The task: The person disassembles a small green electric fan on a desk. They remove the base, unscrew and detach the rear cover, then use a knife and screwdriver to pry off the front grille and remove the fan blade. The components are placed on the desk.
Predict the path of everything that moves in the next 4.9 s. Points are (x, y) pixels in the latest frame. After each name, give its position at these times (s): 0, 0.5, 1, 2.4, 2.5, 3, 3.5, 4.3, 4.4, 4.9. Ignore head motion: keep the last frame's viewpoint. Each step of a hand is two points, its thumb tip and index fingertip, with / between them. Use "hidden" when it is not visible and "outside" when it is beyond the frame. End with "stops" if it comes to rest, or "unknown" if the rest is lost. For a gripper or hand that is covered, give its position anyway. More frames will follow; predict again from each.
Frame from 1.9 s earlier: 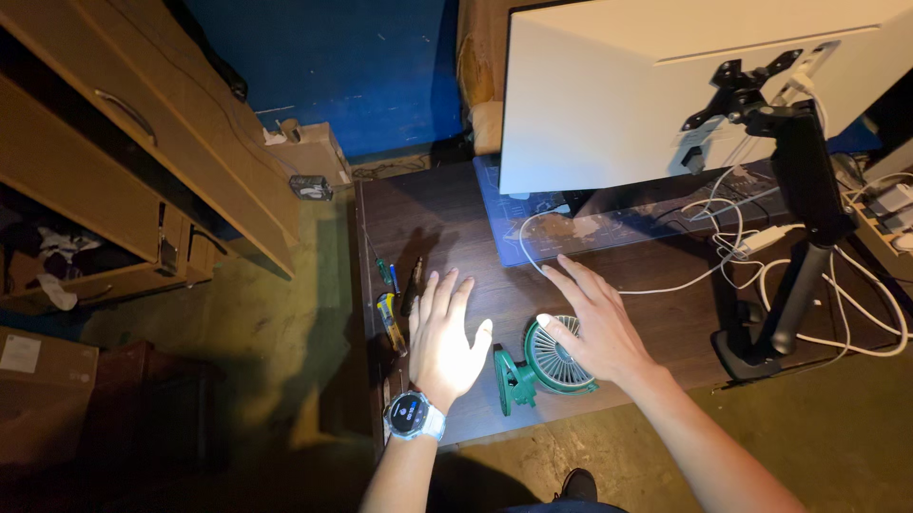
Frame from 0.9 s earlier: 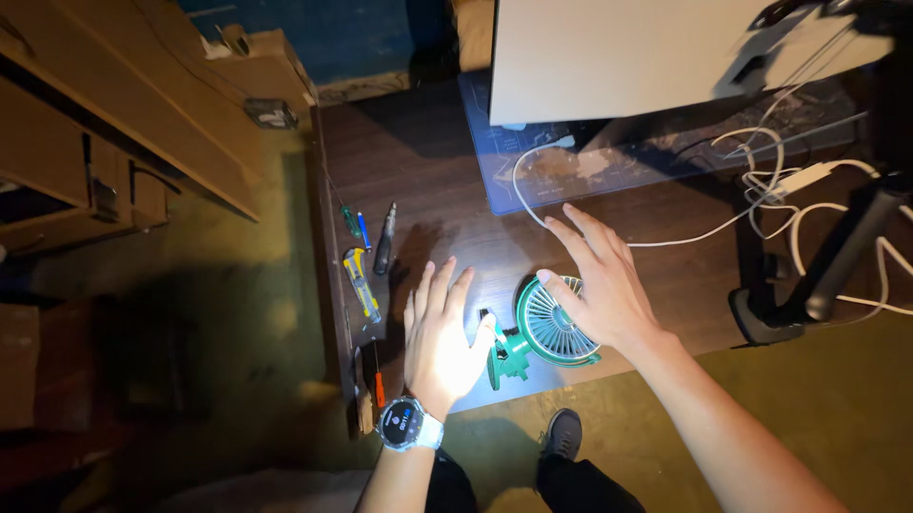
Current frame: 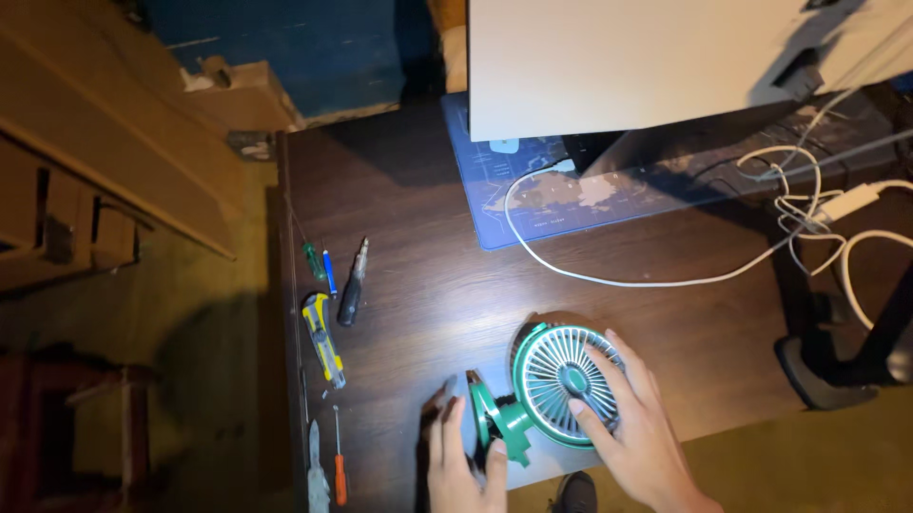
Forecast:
small green fan: (562, 385) (563, 384) (564, 375) (552, 360) (554, 363) (539, 360) (545, 366) (541, 353) stops
green oval clip base plate: (481, 413) (473, 423) (477, 412) (478, 395) (480, 403) (483, 415) (464, 390) (461, 378) (459, 375) (466, 369)
left hand: (496, 449)/(459, 398) (501, 473)/(464, 414) (492, 444)/(464, 388) (512, 430)/(458, 364) (513, 439)/(470, 369) (524, 452)/(475, 377) (503, 407)/(478, 364) (494, 392)/(478, 347) (494, 383)/(482, 345) (491, 370)/(484, 349)
right hand: (577, 403)/(591, 350) (561, 437)/(618, 376) (552, 431)/(615, 365) (529, 386)/(497, 375) (529, 388)/(498, 382) (515, 455)/(508, 367) (498, 425)/(496, 353) (495, 419)/(483, 338) (501, 414)/(499, 338) (499, 408)/(494, 373)

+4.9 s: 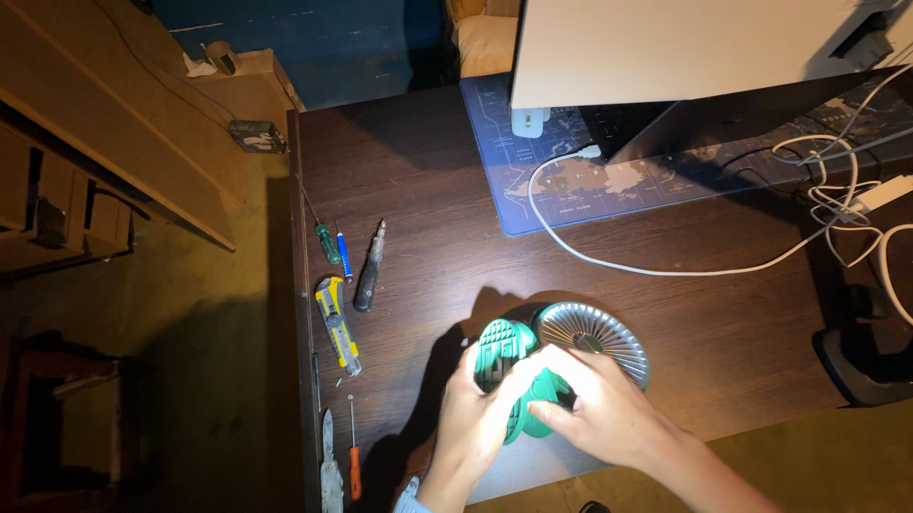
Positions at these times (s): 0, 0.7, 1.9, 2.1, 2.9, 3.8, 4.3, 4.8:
small green fan: (585, 349) (595, 336) (596, 344) (596, 347) (590, 347) (595, 382) (582, 403) (570, 418)
green oval clip base plate: (504, 365) (488, 337) (503, 315) (501, 321) (488, 323) (544, 290) (511, 321) (502, 322)
silver folding pocket knife: (330, 469) (343, 458) (501, 381) (505, 379) (483, 385) (479, 339) (484, 343) (482, 387)
left hand: (526, 367)/(514, 345) (360, 478)/(336, 464) (515, 387)/(505, 366) (516, 388)/(511, 367) (499, 382)/(522, 394) (541, 376)/(495, 304) (530, 352)/(502, 345) (490, 399)/(482, 374)
right hand: (534, 408)/(527, 372) (498, 365)/(511, 335) (522, 386)/(527, 312) (515, 389)/(523, 314) (512, 394)/(508, 319) (605, 301)/(568, 290) (561, 316)/(545, 308) (493, 387)/(528, 285)

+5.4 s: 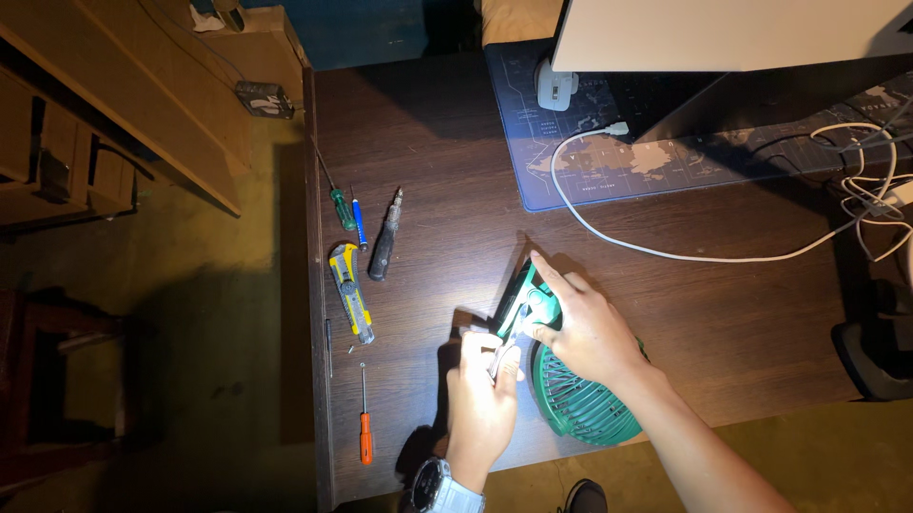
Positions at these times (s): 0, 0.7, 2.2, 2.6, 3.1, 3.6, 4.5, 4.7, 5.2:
small green fan: (579, 388) (583, 385) (590, 383) (593, 381) (590, 379) (641, 334) (654, 334) stops
green oval clip base plate: (514, 296) (515, 295) (522, 287) (518, 288) (475, 309) (474, 325) stops
silver folding pocket knife: (504, 352) (502, 347) (520, 327) (516, 322) (457, 343) (413, 358) hidden hidden (389, 411)
metal wire spring: hidden hidden hidden hidden (481, 178) (481, 178) (520, 170) (523, 185) (550, 334)
left hand: (514, 349)/(501, 343) (514, 349)/(510, 335) (513, 345)/(503, 323) (521, 330)/(516, 337) (494, 355)/(477, 344) (407, 392)/(402, 359) (494, 192)/(481, 180) (493, 201)/(486, 197) (530, 368)/(532, 342)
right hand: (529, 334)/(532, 248) (531, 332)/(527, 244) (539, 338)/(531, 250) (538, 342)/(528, 256) (547, 330)/(533, 274) (582, 326)/(545, 291) (555, 459)/(550, 431) (555, 456)/(555, 433) (562, 362)/(571, 332)

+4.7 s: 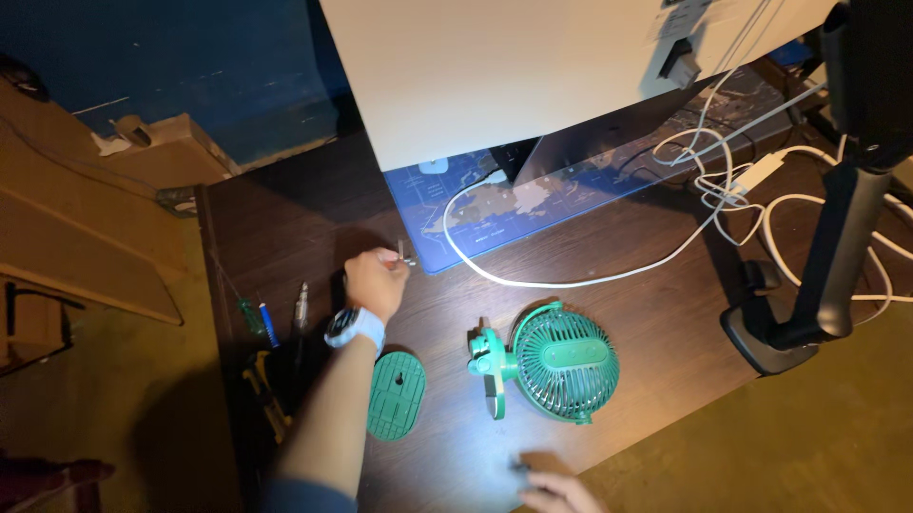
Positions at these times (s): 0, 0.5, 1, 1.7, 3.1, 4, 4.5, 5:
green oval clip base plate: (397, 395) (397, 395) (405, 377) (379, 414) (369, 371) (360, 385) (358, 385) (365, 400)
metal wire spring: (405, 256) (422, 403) (419, 322) (420, 358) (431, 349) (418, 359) (410, 362) (412, 372)
left hand: (407, 259)/(401, 255) (450, 417)/(449, 392) (439, 408)/(383, 362) (367, 426)/(382, 400) (351, 389)/(339, 379) (390, 417)/(377, 397) (387, 415)/(367, 401) (502, 393)/(481, 376)
right hand: (525, 479)/(522, 456) (482, 402)/(487, 371) (460, 310)/(457, 305) (451, 342)/(443, 332) (401, 407)/(404, 376) (429, 378)/(422, 350) (411, 396)/(415, 367) (506, 391)/(497, 336)

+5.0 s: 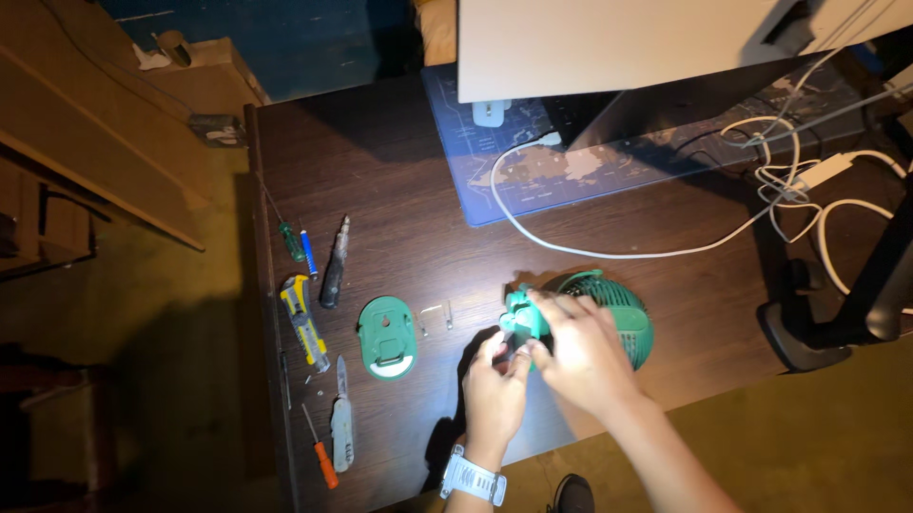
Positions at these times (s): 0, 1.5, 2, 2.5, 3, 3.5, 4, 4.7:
small green fan: (592, 319) (596, 283) (590, 289) (586, 303) (597, 316) (596, 319) (621, 320) (634, 321)
orange-handled screwdriver: (321, 455) hidden (337, 443) (423, 344) (496, 339) (589, 333) (600, 334) (572, 326)
left hand: (526, 349)/(504, 332) (382, 323)/(383, 310) (352, 454)/(342, 464) (399, 388)/(403, 353) (546, 367)/(553, 336) (535, 360)/(541, 332) (543, 375)/(560, 343) (554, 344)/(544, 342)
right hand: (534, 344)/(532, 291) (602, 323)/(596, 295) (596, 327)/(591, 291) (593, 326)/(581, 287) (585, 349)/(593, 307) (585, 350)/(590, 307) (605, 352)/(610, 313) (586, 353)/(594, 315)

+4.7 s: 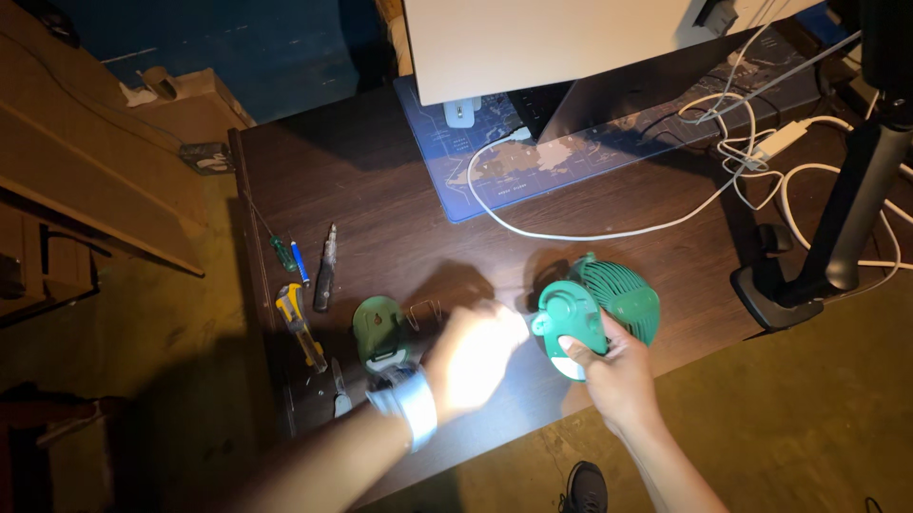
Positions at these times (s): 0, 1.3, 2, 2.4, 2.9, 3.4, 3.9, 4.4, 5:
small green fan: (599, 306) (593, 302) (591, 301) (589, 300) (588, 297) (587, 295) (596, 288) (619, 293) (597, 299)
orange-handled screwdriver: (524, 316) hidden hidden (525, 318) hidden hidden hidden (521, 284) (547, 291)
left hand: (521, 335)/(513, 334) (544, 329)/(538, 315) (532, 327)/(528, 320) (537, 329)/(531, 336) (527, 326)/(520, 326) (519, 318)/(520, 313) (505, 330)/(506, 315) (535, 297)/(533, 270) (551, 302)/(541, 303)
right hand: (557, 341)/(564, 304) (561, 337)/(566, 299) (561, 339)/(567, 302) (560, 343)/(570, 299) (552, 336)/(560, 294) (550, 332)/(560, 291) (559, 321)/(569, 279) (612, 317)/(609, 293) (575, 327)/(581, 288)

